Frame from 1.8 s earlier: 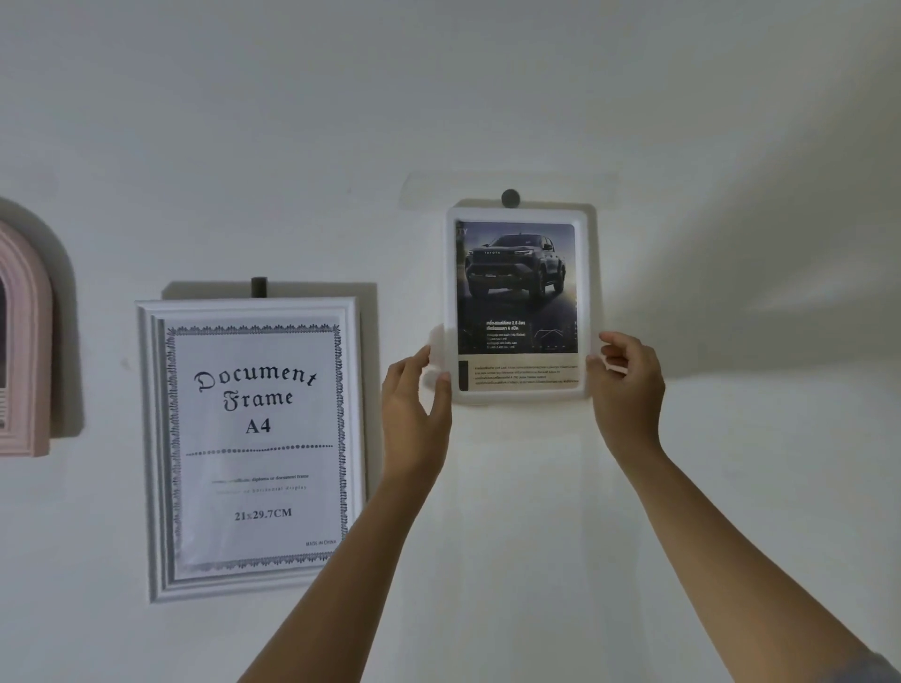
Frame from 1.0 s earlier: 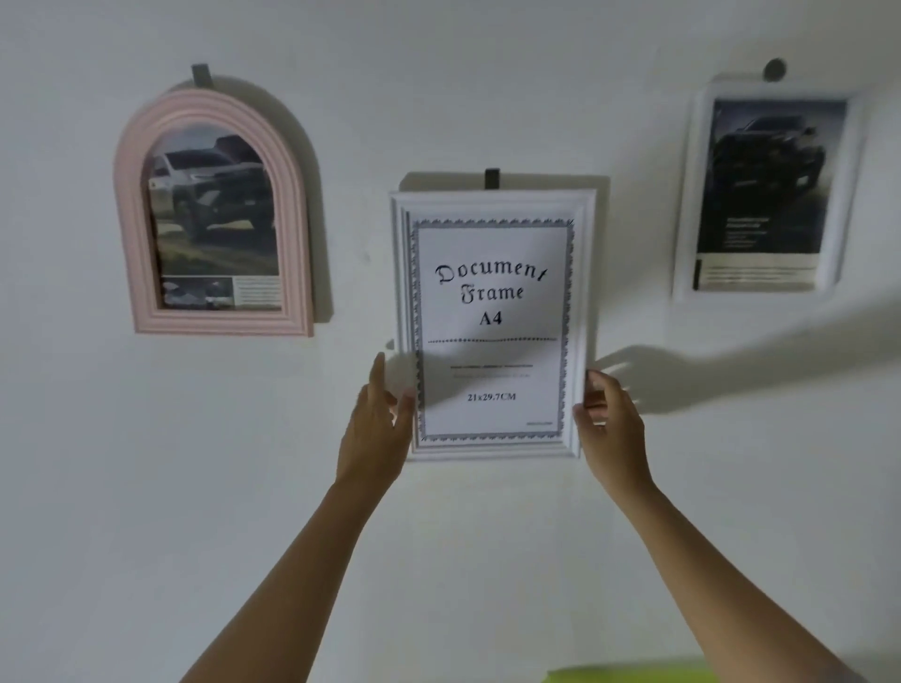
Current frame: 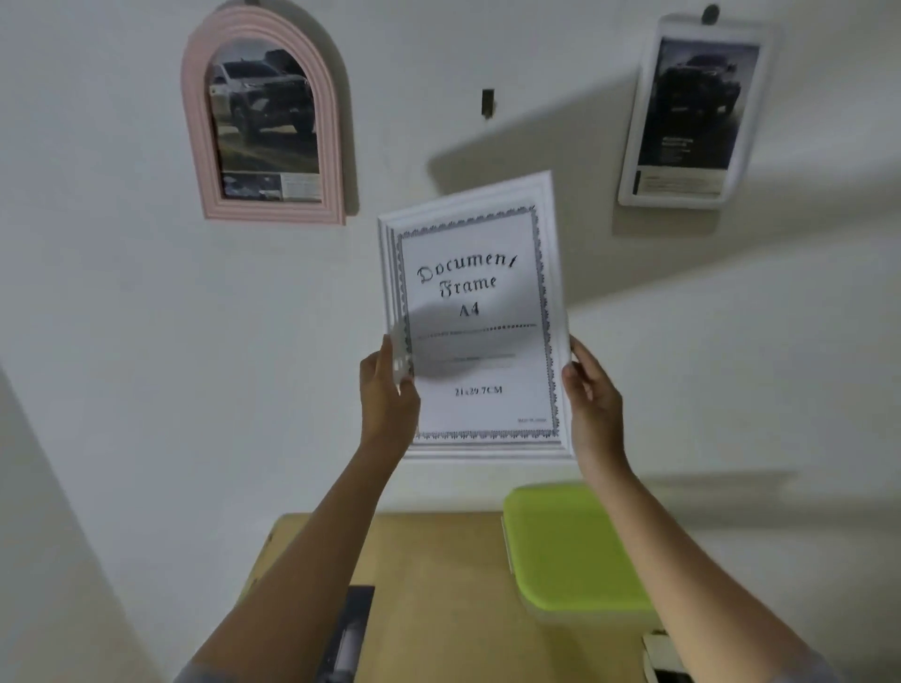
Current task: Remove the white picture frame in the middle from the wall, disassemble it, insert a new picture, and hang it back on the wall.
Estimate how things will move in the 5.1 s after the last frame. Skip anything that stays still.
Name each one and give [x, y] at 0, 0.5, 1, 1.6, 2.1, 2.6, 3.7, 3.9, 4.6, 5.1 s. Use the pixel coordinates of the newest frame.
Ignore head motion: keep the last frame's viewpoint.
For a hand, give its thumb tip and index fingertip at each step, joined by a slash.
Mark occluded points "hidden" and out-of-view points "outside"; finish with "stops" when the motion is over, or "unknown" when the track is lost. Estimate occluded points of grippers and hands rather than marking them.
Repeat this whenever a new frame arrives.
large white picture frame: [476, 324] [458, 582] [344, 575] outside outside outside outside outside outside outside
white "Document Frame" paper sheet: [476, 327] [453, 589] hidden hidden hidden hidden hidden hidden hidden hidden
left hand: [404, 376]/[386, 334] [489, 496]/[429, 451] [332, 517]/[321, 485] [302, 607]/[309, 587] [360, 637]/[367, 610] [369, 659]/[362, 632] [402, 579]/[402, 586] [404, 580]/[402, 585] [397, 579]/[395, 586] [370, 583]/[373, 586]
right hand: [565, 367]/[565, 338] [521, 618]/[510, 572] [384, 626]/[378, 589] [449, 676]/[452, 652] outside/[511, 666] outside/[510, 676] [443, 604]/[438, 594] [437, 605]/[439, 604] stops

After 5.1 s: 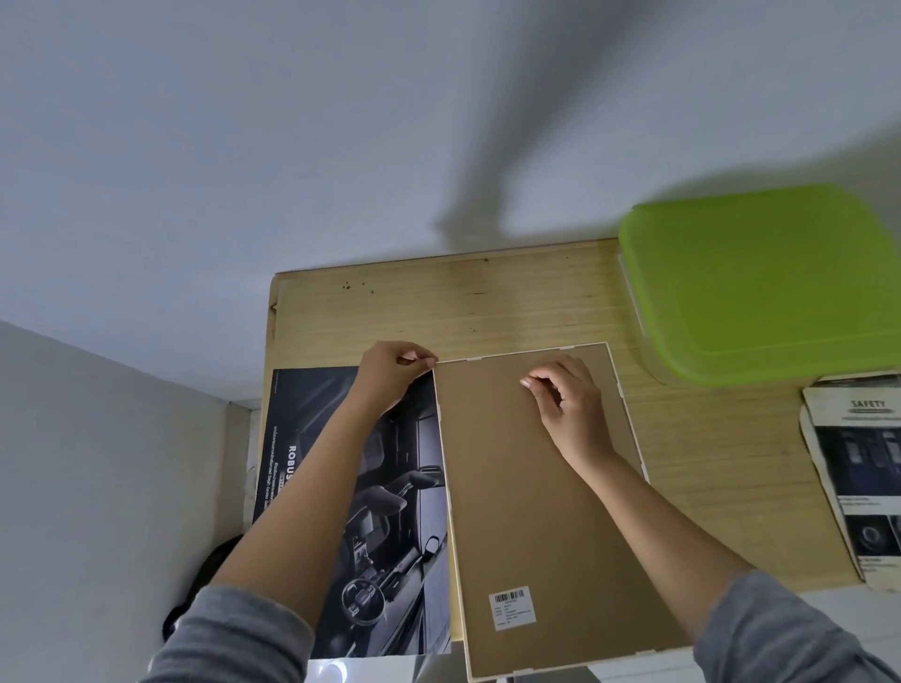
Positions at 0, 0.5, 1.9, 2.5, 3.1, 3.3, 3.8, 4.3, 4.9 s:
large white picture frame: [546, 500] [549, 495] [577, 558] [577, 558] [557, 511] [544, 512] [534, 520] [533, 516] [525, 513]
brown backing board: [546, 500] [548, 494] [493, 447] [836, 578] [880, 634] [840, 614] [741, 549] [737, 552] [751, 560]
white "Document Frame" paper sheet: hidden hidden [609, 611] [609, 611] [577, 528] [562, 527] [546, 531] [540, 522] [525, 513]
left hand: [433, 357]/[435, 357] [430, 359]/[431, 355] [374, 357]/[345, 318] [691, 455]/[639, 398] [704, 537]/[648, 488] [684, 546]/[627, 502] [660, 572]/[618, 502] [653, 565]/[617, 498] [585, 556]/[555, 502]
right hand: [533, 377]/[531, 383] [536, 366]/[533, 372] [538, 342]/[555, 304] outside outside outside [811, 515]/[824, 481] [739, 538]/[742, 492] [718, 547]/[716, 499]

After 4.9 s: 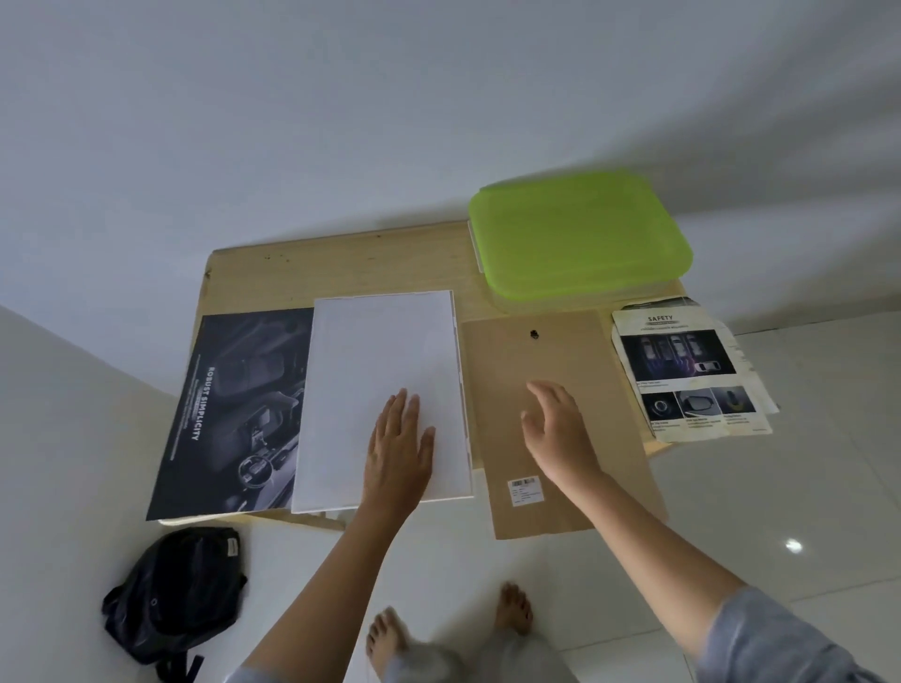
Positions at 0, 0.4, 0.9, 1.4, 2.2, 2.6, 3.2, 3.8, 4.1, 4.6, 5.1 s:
white "Document Frame" paper sheet: [383, 397] [384, 395] [380, 396] [385, 391] [409, 345] [570, 350] [706, 410] [694, 404] [691, 403] [676, 377] [676, 377]
left hand: [429, 427]/[410, 392] [344, 453]/[311, 416] [341, 458]/[304, 418] [341, 457]/[303, 417] [358, 415]/[339, 386] [509, 390]/[481, 341] [672, 445]/[642, 402] [715, 428]/[676, 380] [697, 423]/[674, 376] [615, 393]/[592, 349] [243, 425]/[212, 402]
right hand: [526, 409]/[528, 379] [416, 450]/[446, 407] [409, 448]/[438, 409] [423, 406]/[451, 385] [463, 385]/[478, 340] [653, 387]/[666, 338] [799, 431]/[792, 400] [719, 416]/[715, 382] [720, 411]/[716, 380] [668, 376]/[660, 347] [330, 401]/[326, 370]

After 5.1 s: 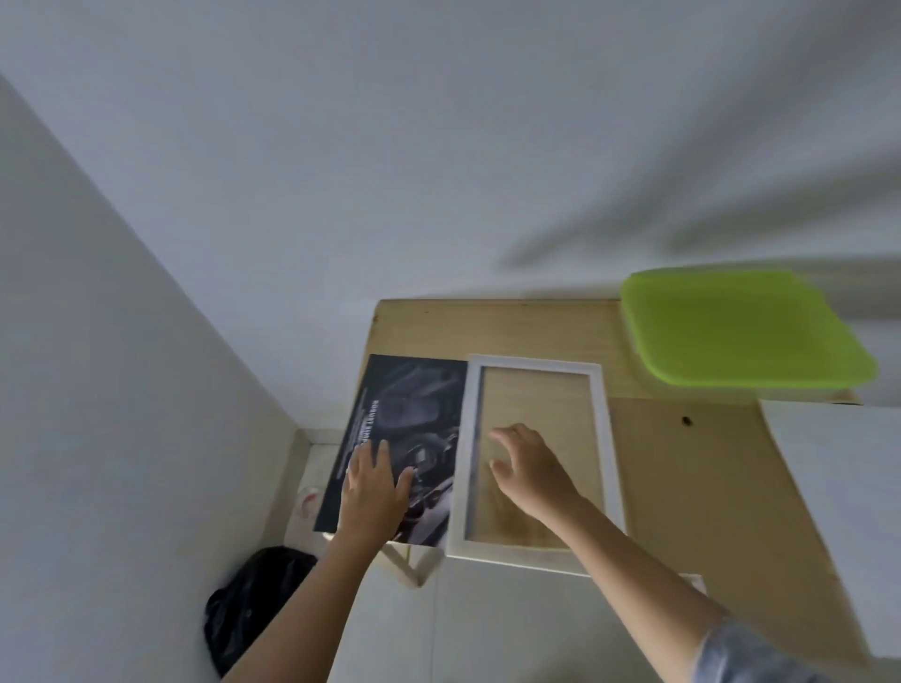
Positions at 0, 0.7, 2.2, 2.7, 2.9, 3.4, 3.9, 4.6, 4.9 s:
large white picture frame: [536, 458] [536, 458] [536, 458] [536, 458] [536, 458] [559, 453] [522, 459] stops
brown backing board: [728, 521] [728, 521] [728, 521] [728, 521] [728, 521] [728, 521] [728, 521] [728, 521] [705, 525]
double-sided car picture: [398, 445] [405, 456] [456, 437] [555, 460] [554, 465] [552, 452] [519, 455] [505, 455] [505, 455]
left hand: [410, 463]/[381, 436] [362, 511]/[317, 474] [422, 439]/[439, 421] [550, 510]/[542, 469] [557, 515]/[547, 472] [549, 499]/[491, 443] [505, 508]/[445, 456] [679, 544]/[636, 494] [664, 531]/[621, 485]
right hand: [495, 456]/[490, 425] [457, 482]/[462, 445] [452, 380]/[457, 388] [638, 448]/[622, 430] [636, 479]/[632, 449] [601, 473]/[608, 437] [573, 489]/[586, 449] [711, 537]/[714, 503] [742, 537]/[760, 500]

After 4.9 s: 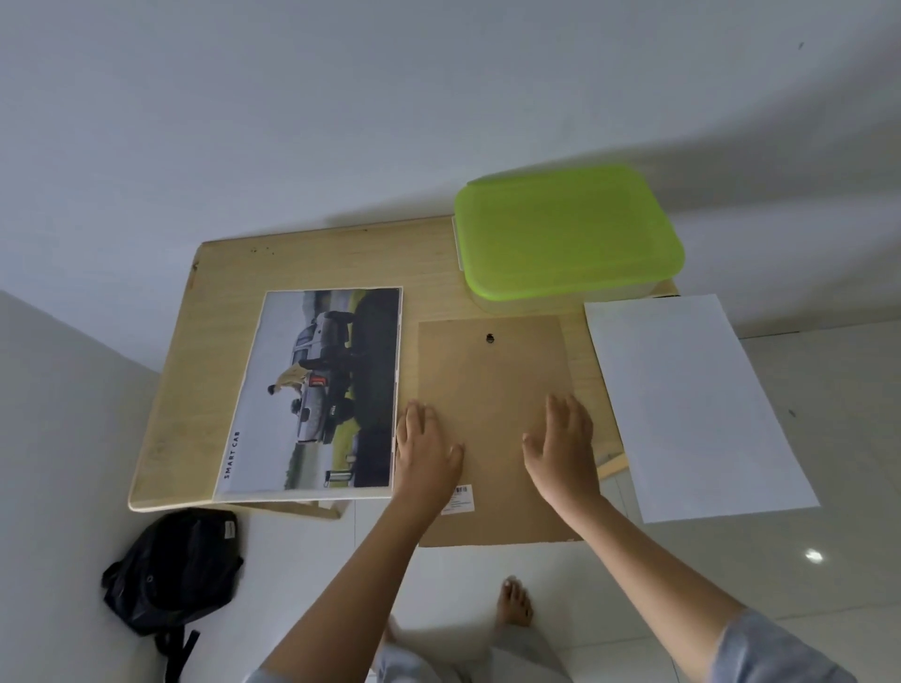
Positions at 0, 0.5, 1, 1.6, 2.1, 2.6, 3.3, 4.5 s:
brown backing board: [497, 425] [505, 430] [449, 468] [279, 401] [284, 397] [286, 396] [283, 391] [279, 382]
left hand: [459, 437]/[426, 400] [453, 434]/[432, 406] [401, 423]/[384, 382] [254, 391]/[241, 364] [275, 390]/[259, 364] [274, 390]/[253, 356] [288, 411]/[252, 364] [266, 443]/[251, 388]
right hand: [529, 430]/[551, 393] [556, 429]/[578, 402] [528, 444]/[552, 432] [370, 383]/[390, 356] [374, 389]/[398, 362] [375, 392]/[401, 362] [361, 388]/[399, 358] [360, 439]/[399, 380]

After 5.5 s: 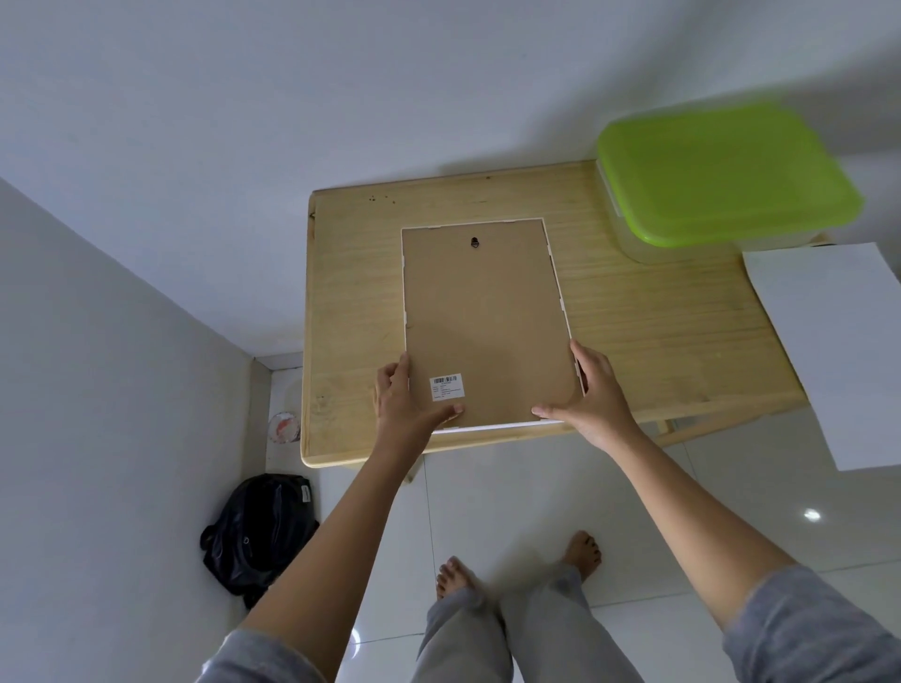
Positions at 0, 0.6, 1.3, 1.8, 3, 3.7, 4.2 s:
large white picture frame: [486, 324] [488, 322] [491, 323] [512, 279] [378, 244] outside hidden
brown backing board: [486, 324] [487, 323] [490, 323] [511, 279] hidden hidden hidden
double-sided car picture: hidden hidden hidden hidden [380, 242] outside outside
left hand: [463, 404]/[406, 349] [455, 402]/[404, 355] [456, 394]/[403, 360] [486, 279]/[451, 245] [238, 207]/[198, 172] unknown
right hand: [533, 411]/[570, 341] [524, 384]/[552, 371] [558, 361]/[563, 362] [598, 296]/[582, 312] [484, 215]/[496, 178] outside unknown

